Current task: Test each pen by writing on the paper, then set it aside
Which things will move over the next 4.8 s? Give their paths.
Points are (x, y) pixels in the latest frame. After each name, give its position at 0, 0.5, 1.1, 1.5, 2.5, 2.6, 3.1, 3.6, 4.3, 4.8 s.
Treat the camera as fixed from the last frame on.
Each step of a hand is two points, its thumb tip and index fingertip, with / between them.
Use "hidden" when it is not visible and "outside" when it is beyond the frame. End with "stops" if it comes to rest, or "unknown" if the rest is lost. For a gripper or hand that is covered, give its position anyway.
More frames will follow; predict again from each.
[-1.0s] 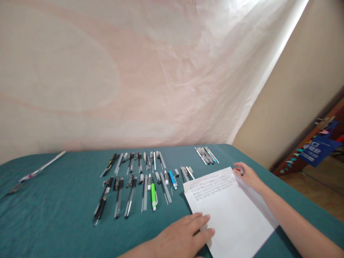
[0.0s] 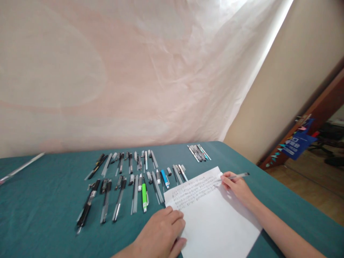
clear pen with black end: (235, 178) (237, 180) (238, 180) (238, 180) (238, 180) (238, 180) (238, 180) (239, 180) (190, 167) (190, 177)
left hand: (186, 242)/(187, 231) (185, 243)/(190, 226) (186, 243)/(191, 225) (186, 243)/(191, 225) (183, 237)/(189, 224) (183, 237)/(189, 224) (183, 237)/(188, 224) (184, 237)/(188, 224) (177, 224)/(184, 220) (171, 194)/(172, 190)
right hand: (222, 176)/(223, 182) (226, 180)/(228, 186) (226, 180)/(228, 186) (226, 180)/(228, 186) (227, 180)/(229, 186) (227, 180)/(229, 186) (227, 180)/(230, 186) (228, 180)/(231, 186) (185, 171)/(181, 165) (179, 182)/(174, 172)

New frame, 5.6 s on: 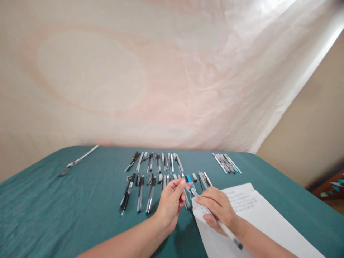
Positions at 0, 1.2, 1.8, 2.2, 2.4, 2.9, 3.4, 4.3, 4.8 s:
clear pen with black end: (216, 219) (216, 225) (215, 227) (195, 186) (194, 178) (242, 157) (240, 166) (238, 164) (238, 164)
white and pale blue pen: (208, 180) (208, 180) (208, 180) (208, 180) (208, 180) (208, 180) (208, 180) (208, 180) (216, 178)
left hand: (188, 180)/(187, 183) (191, 186)/(190, 190) (193, 187)/(191, 190) (174, 171)/(173, 172) (173, 170)/(172, 170) (197, 207)/(203, 198) (199, 210)/(205, 204) stops
right hand: (206, 219)/(195, 203) (203, 213)/(194, 207) (201, 213)/(193, 207) (202, 195)/(197, 192) (206, 184)/(203, 184) (248, 165)/(248, 168) (244, 171)/(244, 173) (210, 182)/(209, 172) (219, 184)/(215, 175)

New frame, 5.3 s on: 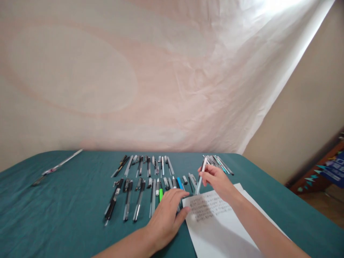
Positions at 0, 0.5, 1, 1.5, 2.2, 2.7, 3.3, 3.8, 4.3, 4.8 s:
white and pale blue pen: (202, 176) (189, 193) (195, 192) (196, 192) (189, 188) (190, 188) (192, 188) (196, 189) hidden hidden
thin black ink refill: (200, 174) (196, 181) (220, 163) (215, 166) hidden hidden hidden hidden hidden hidden
left hand: (187, 209)/(191, 197) (186, 206)/(189, 196) (186, 203)/(193, 201) stops
right hand: (200, 172)/(198, 172) (195, 179)/(196, 180) (221, 161)/(221, 163) (214, 165)/(215, 167) (199, 182)/(194, 183) (200, 184)/(195, 187) (204, 179)/(200, 177) (207, 170)/(205, 164) (201, 175)/(198, 168) (202, 176)/(196, 170)

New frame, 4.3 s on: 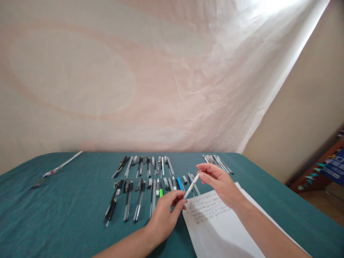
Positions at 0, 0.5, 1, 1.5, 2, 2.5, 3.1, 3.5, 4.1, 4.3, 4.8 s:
white and pale blue pen: (191, 186) (192, 188) (192, 193) (192, 191) (192, 190) (192, 192) (191, 189) (191, 188) (191, 189) (187, 184) (226, 183)
left hand: (186, 200)/(188, 199) (186, 202)/(189, 200) (186, 208)/(192, 204) (187, 206)/(191, 202) (187, 205)/(190, 202) (187, 205)/(191, 201) (186, 205)/(189, 200) (186, 204)/(190, 201) (187, 205)/(190, 201) (186, 200)/(187, 196) (198, 232)/(204, 224)
right hand: (200, 174)/(197, 168) (201, 176)/(196, 169) (199, 178)/(201, 182) (199, 179)/(195, 178) (199, 179)/(194, 178) (199, 178)/(198, 179) (200, 176)/(193, 173) (199, 177)/(193, 175) (198, 176)/(194, 178) (195, 183)/(192, 174) (212, 182)/(207, 176)

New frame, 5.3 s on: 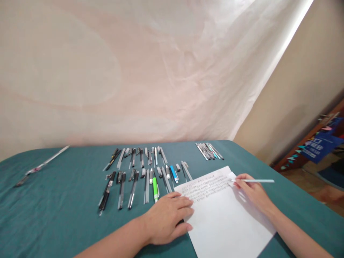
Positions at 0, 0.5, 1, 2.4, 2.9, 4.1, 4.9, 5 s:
white and pale blue pen: (253, 181) (254, 180) (253, 181) (253, 181) (233, 175) (181, 187) (188, 202) (188, 202)
left hand: (192, 230)/(197, 215) (191, 228)/(198, 215) (191, 227)/(198, 215) (191, 228)/(199, 216) (190, 221)/(196, 215) (173, 178)/(172, 173) (167, 173)/(167, 173) (167, 174)/(167, 174)
right hand: (236, 180)/(237, 183) (238, 180)/(241, 186) (238, 181)/(240, 186) (239, 182)/(241, 187) (222, 170)/(216, 170) (175, 189)/(170, 177) (177, 193)/(171, 191) (176, 193)/(169, 191)

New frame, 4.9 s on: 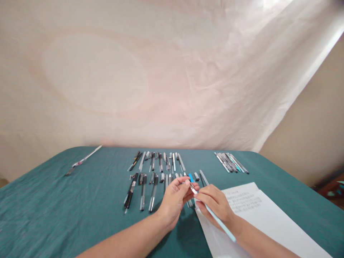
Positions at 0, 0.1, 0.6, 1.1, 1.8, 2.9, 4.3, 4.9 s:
white and pale blue pen: (213, 214) (213, 214) (212, 218) (201, 197) (222, 153) (241, 164) stops
translucent gray pen: (204, 178) (204, 178) (204, 178) (204, 178) (204, 178) (204, 178) (212, 171) (195, 192)
left hand: (190, 180)/(189, 179) (190, 181)/(190, 181) (191, 183)/(191, 183) (181, 173)/(179, 172) (184, 177)/(179, 171) (193, 199)/(200, 195) (197, 203)/(205, 201) (200, 190)/(197, 186)
right hand: (199, 202)/(194, 199) (198, 203)/(192, 199) (196, 204)/(189, 197) (196, 202)/(189, 190) (234, 161)/(232, 161) (248, 170)/(247, 170) (215, 176)/(213, 178) (193, 192)/(191, 197)

